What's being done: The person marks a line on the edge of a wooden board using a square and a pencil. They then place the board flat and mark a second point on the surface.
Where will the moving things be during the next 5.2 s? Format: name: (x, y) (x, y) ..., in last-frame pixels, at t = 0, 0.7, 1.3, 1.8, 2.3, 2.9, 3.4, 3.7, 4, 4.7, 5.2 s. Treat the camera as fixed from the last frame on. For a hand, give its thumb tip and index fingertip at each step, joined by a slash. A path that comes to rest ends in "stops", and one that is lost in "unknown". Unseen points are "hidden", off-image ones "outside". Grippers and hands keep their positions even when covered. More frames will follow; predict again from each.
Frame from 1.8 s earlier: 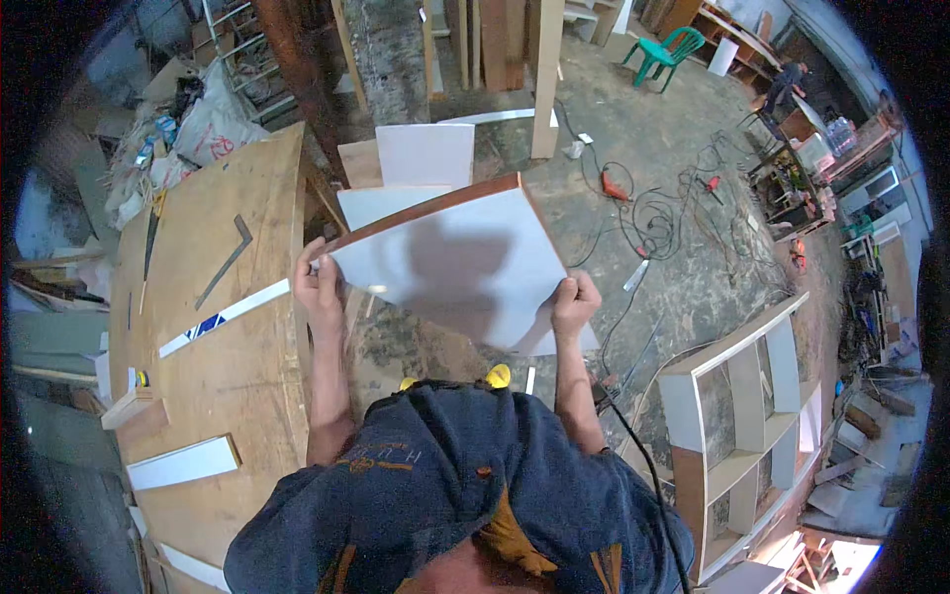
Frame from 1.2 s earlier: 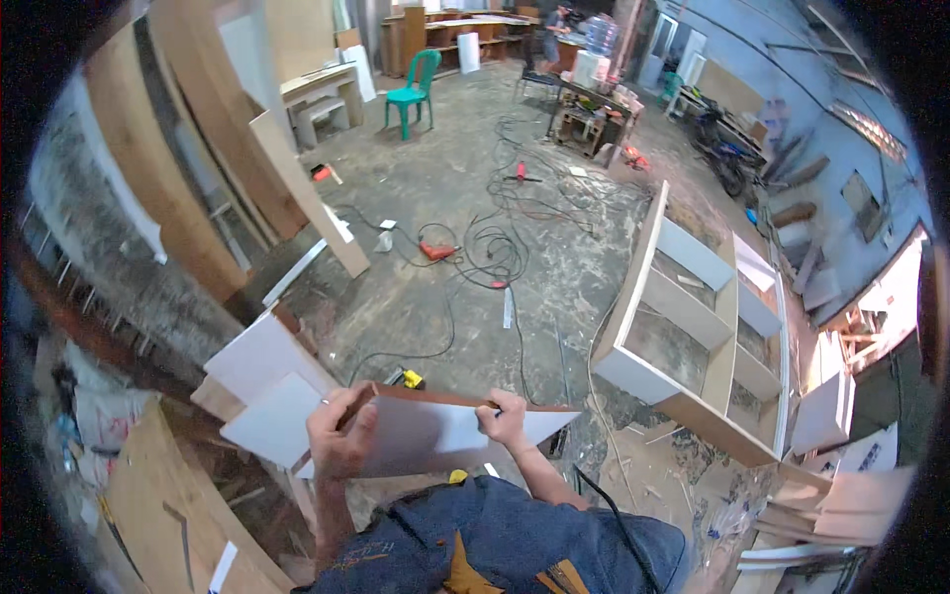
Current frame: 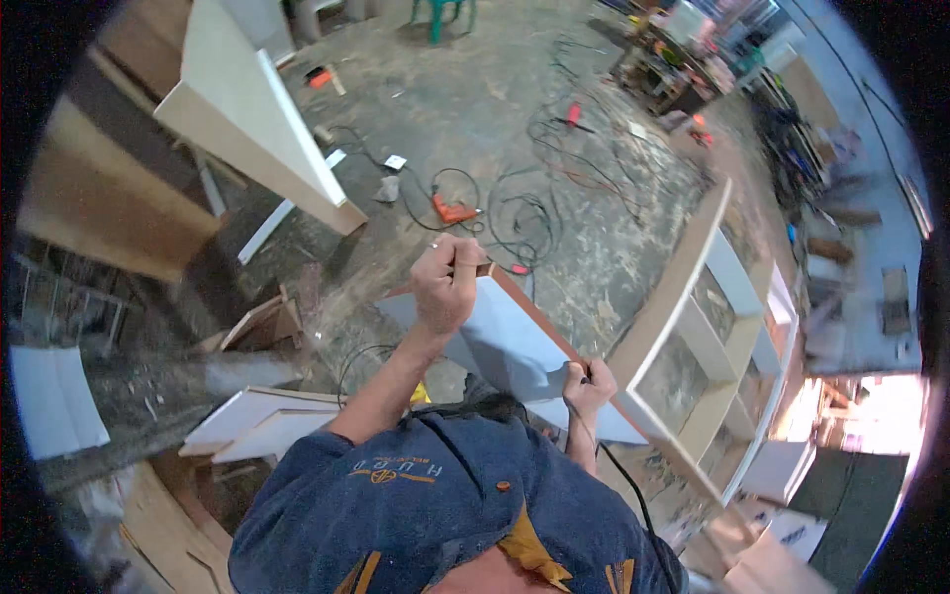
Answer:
white board with brown edging: (515, 342) (544, 201) (463, 158) (481, 245) (474, 348) (470, 572) outside outside outside outside outside
left hand: (469, 245)/(475, 255) (515, 185)/(498, 182) (448, 116)/(430, 130) (480, 302)/(464, 319) (494, 419)/(482, 439) (545, 563)/(534, 575) (472, 592)/outside outside outside outside outside
right hand: (577, 359)/(581, 368) (583, 195)/(586, 203) (530, 132)/(532, 137) (469, 182)/(471, 179) (433, 278)/(434, 269) (405, 578)/(398, 561) outside outside outside outside (229, 578)/(223, 571)

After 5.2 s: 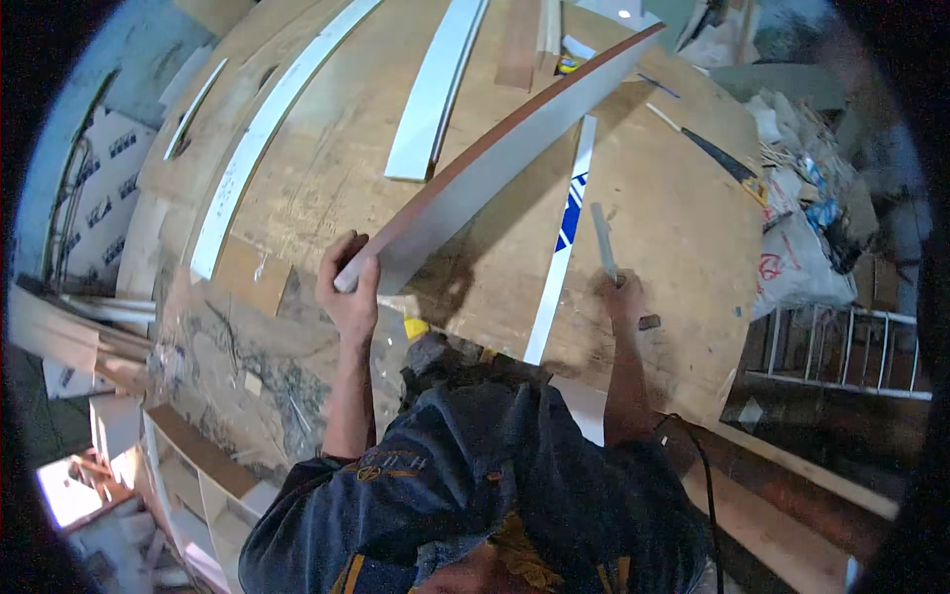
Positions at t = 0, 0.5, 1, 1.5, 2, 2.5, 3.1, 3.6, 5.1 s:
white board with brown edging: (484, 166) (489, 175) (477, 168) (514, 137) (493, 140) (484, 141) (473, 137) (477, 137) (507, 160)
metal L-shaped carpenter's square: (610, 267) (612, 249) (405, 254) (446, 229) (432, 223) (429, 217) (415, 217) (431, 215) (455, 242)
left hand: (372, 256)/(351, 234) (387, 258)/(360, 238) (397, 244)/(380, 237) (462, 219)/(451, 196) (446, 212)/(439, 187) (447, 211)/(437, 191) (430, 196)/(419, 183) (442, 199)/(430, 177) (471, 254)/(471, 188)
right hand: (605, 278)/(615, 277) (604, 250)/(604, 243) (406, 265)/(402, 255) (442, 236)/(442, 228) (427, 230)/(424, 213) (426, 231)/(431, 215) (417, 223)/(414, 211) (428, 221)/(426, 204) (451, 255)/(455, 249)

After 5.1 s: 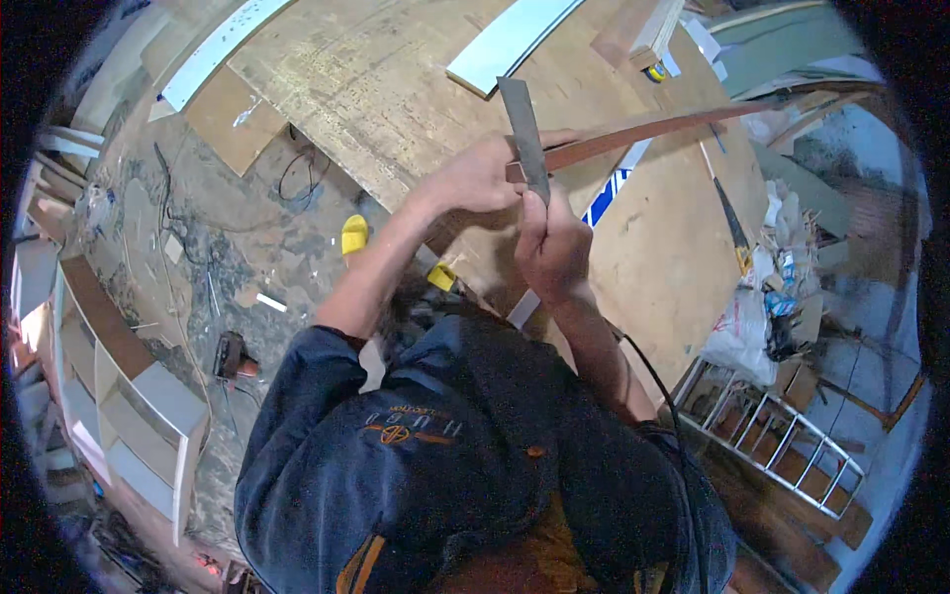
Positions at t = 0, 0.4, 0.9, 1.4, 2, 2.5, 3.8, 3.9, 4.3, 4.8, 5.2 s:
white board with brown edging: (631, 135) (617, 125) (615, 101) (602, 90) (594, 84) (619, 99) (654, 133) (644, 133) (652, 133) (648, 125) (651, 118)
metal L-shaped carpenter's square: (537, 181) (531, 157) (511, 121) (494, 93) (490, 94) (579, 114) (542, 237) (534, 232) (526, 228) stops
left hand: (541, 201)/(573, 137) (530, 193)/(565, 145) (532, 174)/(566, 117) (542, 175)/(567, 112) (536, 164)/(561, 113) (531, 159)/(555, 110) (515, 155)/(513, 108) (517, 155)/(512, 105) (516, 143)/(500, 89) (513, 133)/(504, 108) (504, 126)/(505, 106)
right hand: (528, 194)/(528, 188) (520, 186)/(526, 195) (522, 172)/(531, 174) (522, 148)/(530, 162) (512, 144)/(510, 161) (563, 164)/(548, 163) (556, 192)/(550, 192) (554, 190)/(552, 190) (614, 156)/(633, 147) (564, 79)/(557, 84) (554, 77)/(545, 80)

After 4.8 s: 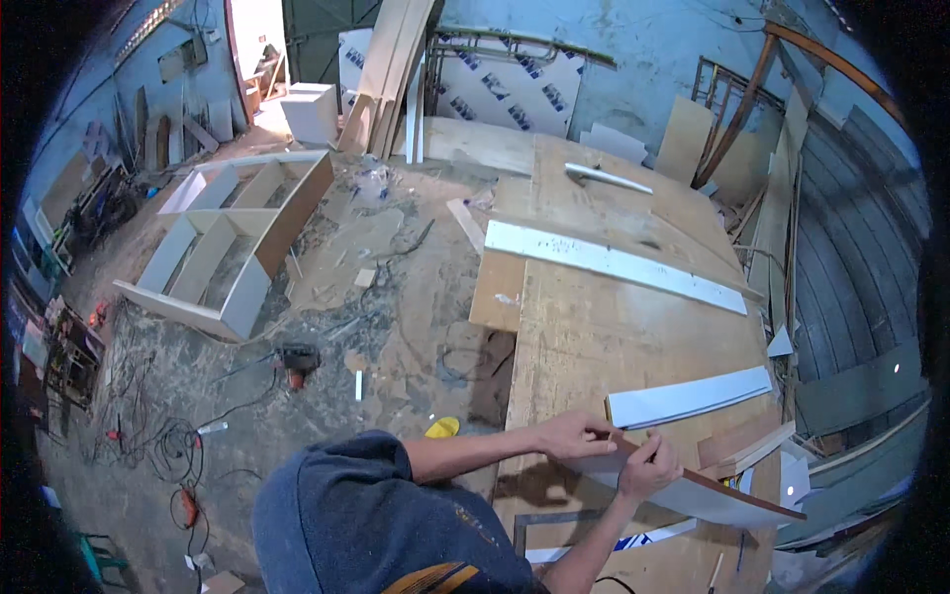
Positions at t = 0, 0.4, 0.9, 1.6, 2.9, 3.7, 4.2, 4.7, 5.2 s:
white board with brown edging: (680, 487) (685, 484) (685, 478) (676, 476) (683, 474) (685, 458) (683, 476) stops
left hand: (609, 443)/(616, 431) (608, 435)/(617, 430) (606, 432)/(616, 428) (604, 431)/(613, 428) (615, 435)/(622, 438) (621, 433)/(607, 443) (614, 444)/(597, 460) (618, 445)/(596, 455) (610, 438)/(591, 453)

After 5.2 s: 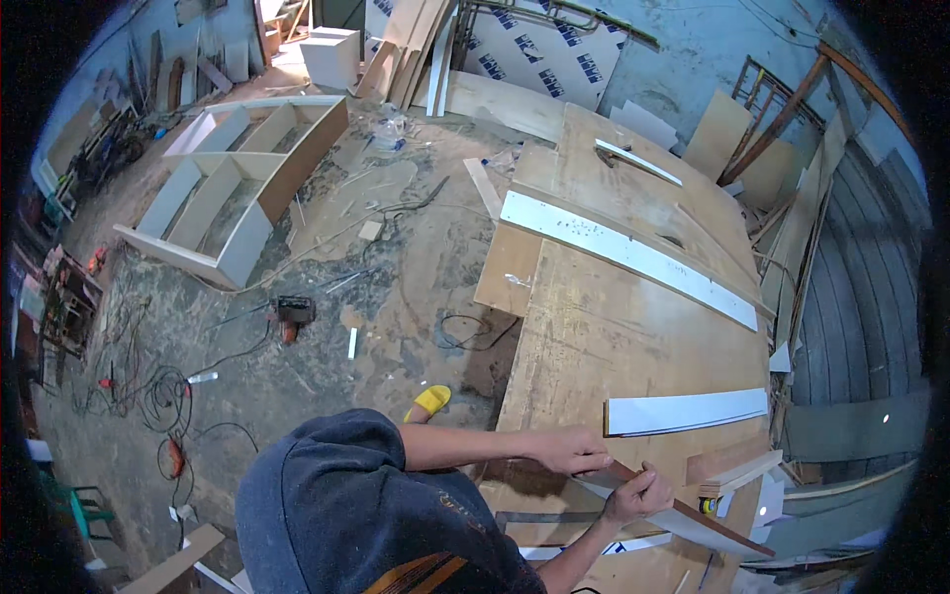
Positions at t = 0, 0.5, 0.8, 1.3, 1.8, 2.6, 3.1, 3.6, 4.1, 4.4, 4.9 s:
white board with brown edging: (671, 514) (670, 508) (669, 516) (674, 517) (674, 514) (670, 516) (624, 493) (604, 473) (609, 474) stops
left hand: (611, 462)/(587, 471) (600, 463)/(577, 468) (593, 460)/(570, 467) (589, 457)/(566, 463) (595, 454)/(569, 461) (608, 440)/(601, 449) (626, 439)/(596, 454) (625, 436)/(627, 450) (621, 436)/(607, 436) (618, 441)/(606, 444) (621, 439)/(609, 444)
right hand: (652, 471)/(646, 466) (641, 473)/(637, 470) (639, 475)/(634, 474) (637, 473)/(632, 473) (641, 472)/(635, 471) (647, 455)/(641, 457) (659, 448)/(657, 448) (665, 448)/(653, 469) (667, 444)/(655, 461) (665, 453)/(654, 456) (669, 448)/(658, 450)

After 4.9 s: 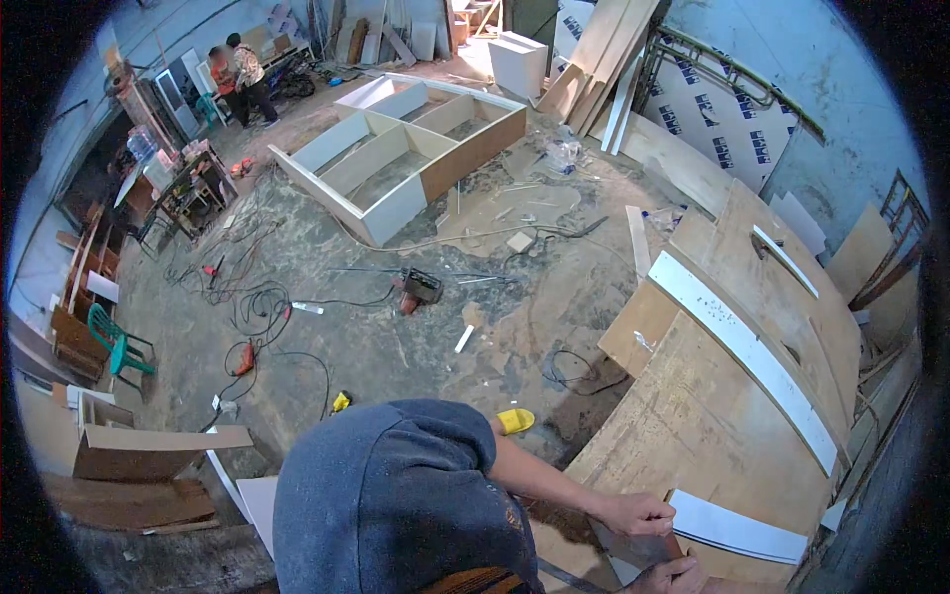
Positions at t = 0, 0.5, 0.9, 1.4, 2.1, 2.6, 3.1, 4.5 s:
white board with brown edging: (646, 557) outside outside (675, 590) (662, 593) (670, 588) outside outside
metal L-shaped carpenter's square: (564, 575) (564, 575) (564, 575) (564, 575) (564, 557) (539, 593) outside outside
left hand: (667, 527)/(653, 528) (658, 535)/(648, 539) (670, 509)/(648, 519) (679, 509)/(654, 520) (652, 525)/(631, 530) (656, 526)/(638, 527) (642, 537)/(625, 536) (661, 514)/(660, 516)
right hand: (705, 554)/(694, 551) (680, 547)/(679, 545) (694, 546)/(687, 545) (662, 569)/(670, 575) (540, 549)/(541, 563) outside outside outside

